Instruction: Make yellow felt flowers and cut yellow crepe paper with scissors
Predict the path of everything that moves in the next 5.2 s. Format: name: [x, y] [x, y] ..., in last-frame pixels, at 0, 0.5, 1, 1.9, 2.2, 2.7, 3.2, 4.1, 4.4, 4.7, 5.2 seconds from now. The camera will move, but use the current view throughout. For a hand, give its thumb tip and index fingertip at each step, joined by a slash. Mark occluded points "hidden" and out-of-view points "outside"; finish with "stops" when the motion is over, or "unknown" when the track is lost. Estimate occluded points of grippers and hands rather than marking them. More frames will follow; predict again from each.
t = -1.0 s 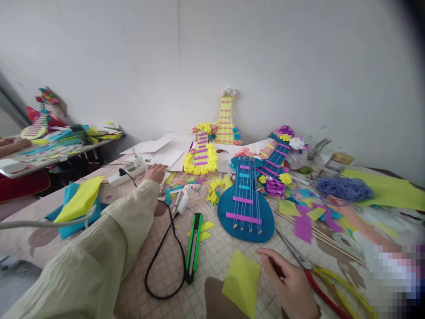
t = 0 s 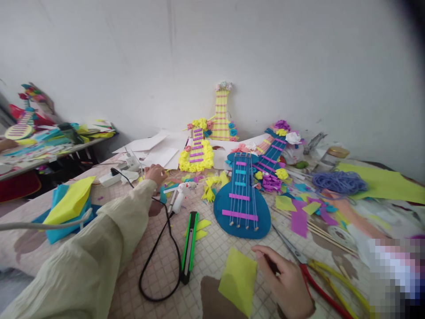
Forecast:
yellow crepe paper piece: hidden [168, 210] [250, 282] [250, 270] [266, 248] [262, 225] [261, 222] [257, 237] stops
yellow crepe paper piece: [238, 279] [238, 279] [250, 285] [271, 296] stops
left hand: [166, 175]/[165, 177] [149, 211]/[148, 213] [236, 279]/[235, 285] [248, 265]/[245, 234] [270, 239]/[260, 215] [244, 237]/[253, 217] [253, 234]/[254, 224] [259, 240]/[255, 237] stops
right hand: [260, 253]/[252, 252] [260, 264]/[249, 250] [274, 280]/[261, 289] [302, 301]/[291, 271] [280, 249]/[264, 228] [276, 231]/[265, 222] [273, 240]/[269, 235] [268, 237]/[271, 224] stops

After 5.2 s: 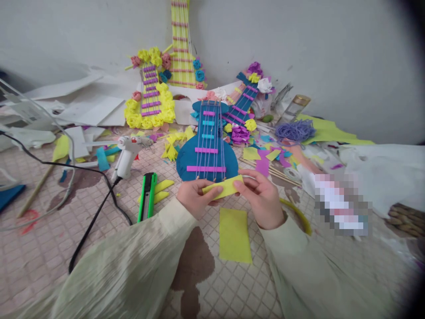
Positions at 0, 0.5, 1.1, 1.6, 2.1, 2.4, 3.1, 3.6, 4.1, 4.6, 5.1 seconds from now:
yellow crepe paper piece: [224, 187] [223, 184] [225, 183] [224, 184] [223, 183] [225, 183] [222, 185] [229, 178] [241, 171] [224, 195] [225, 192]
left hand: [222, 188]/[221, 189] [221, 186]/[219, 186] [221, 186]/[218, 189] [220, 186]/[219, 189] [220, 186]/[219, 189] [222, 187]/[219, 189] [227, 193]/[219, 179] [223, 188]/[211, 179] [217, 181]/[209, 175] [224, 183]/[221, 186] [226, 195]/[223, 195]
right hand: [236, 183]/[239, 173] [228, 189]/[229, 178] [226, 192]/[228, 180] [233, 185]/[237, 173] [240, 178]/[240, 173] [231, 187]/[234, 194] [227, 189]/[228, 196] [236, 182]/[239, 190] [247, 175]/[249, 184] [231, 198]/[231, 197] [234, 194]/[231, 197]

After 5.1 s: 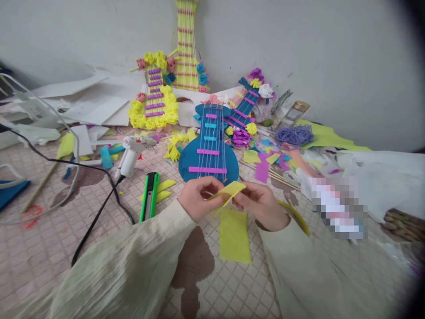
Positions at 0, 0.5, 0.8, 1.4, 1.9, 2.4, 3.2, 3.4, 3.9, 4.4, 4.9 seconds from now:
yellow crepe paper piece: [226, 192] [223, 193] [223, 197] [222, 204] [220, 204] [222, 205] [219, 205] [220, 205] [221, 207] stops
left hand: [227, 196]/[224, 195] [226, 193]/[221, 187] [227, 192]/[225, 189] [225, 192]/[226, 195] [227, 192]/[223, 200] [225, 192]/[223, 197] [228, 194]/[228, 197] [231, 198]/[230, 195] [227, 197]/[226, 185] [232, 199]/[227, 196] [229, 201]/[228, 200]
right hand: [236, 194]/[233, 197] [233, 194]/[236, 206] [234, 190]/[238, 193] [234, 194]/[232, 196] [233, 195]/[230, 194] [242, 180]/[234, 188] [228, 194]/[226, 191] [228, 194]/[227, 190] [230, 192]/[227, 191] stops

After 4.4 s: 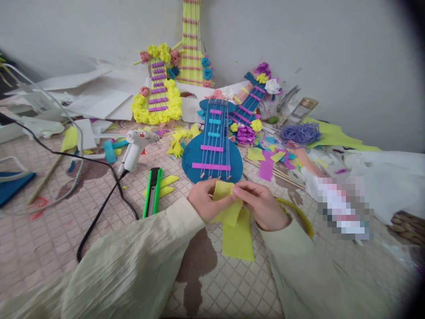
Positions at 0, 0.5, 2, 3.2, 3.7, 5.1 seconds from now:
left hand: [237, 196]/[231, 193] [234, 198]/[232, 197] [235, 199]/[231, 204] [232, 193]/[224, 202] [231, 190]/[225, 199] [231, 188]/[226, 186]

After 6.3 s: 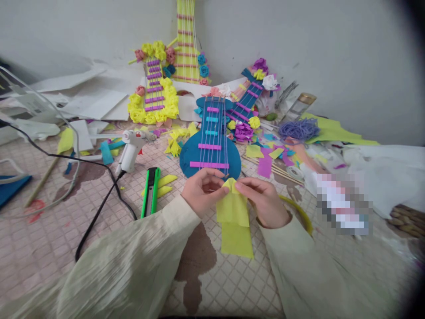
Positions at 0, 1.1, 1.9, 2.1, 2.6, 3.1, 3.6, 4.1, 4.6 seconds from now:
yellow crepe paper piece: [232, 203] [232, 205] [231, 209] [231, 210] [231, 206] [229, 205] [235, 193] [226, 190] [219, 190]
left hand: [230, 190]/[222, 178] [229, 186]/[228, 188] [229, 188]/[228, 192] [228, 187]/[227, 192] [229, 188]/[226, 193] [228, 187]/[223, 194] [233, 198]/[224, 203] [226, 185]/[224, 186] [225, 183]/[218, 189]
right hand: [235, 185]/[234, 188] [227, 196]/[228, 198] [225, 197]/[226, 200] [226, 198]/[226, 201] [227, 195]/[228, 198] [227, 194]/[227, 196] [238, 182]/[235, 181] [236, 185]/[235, 187] [234, 189]/[234, 194]

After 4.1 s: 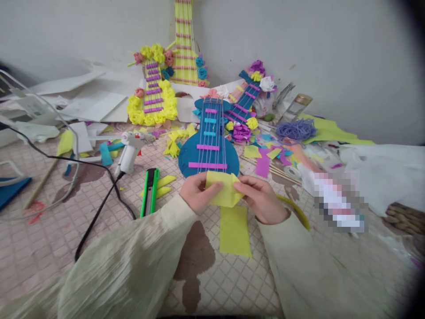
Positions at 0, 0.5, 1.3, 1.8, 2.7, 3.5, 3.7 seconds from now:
yellow crepe paper piece: [224, 190] [217, 190] [222, 199] [227, 203] [222, 197] [224, 199] [224, 200]
left hand: [224, 185]/[222, 186] [223, 183]/[216, 189] [228, 190]/[227, 196] [229, 191]/[225, 197] [228, 185]/[226, 191] [230, 196]/[229, 196] [229, 198]/[229, 197]

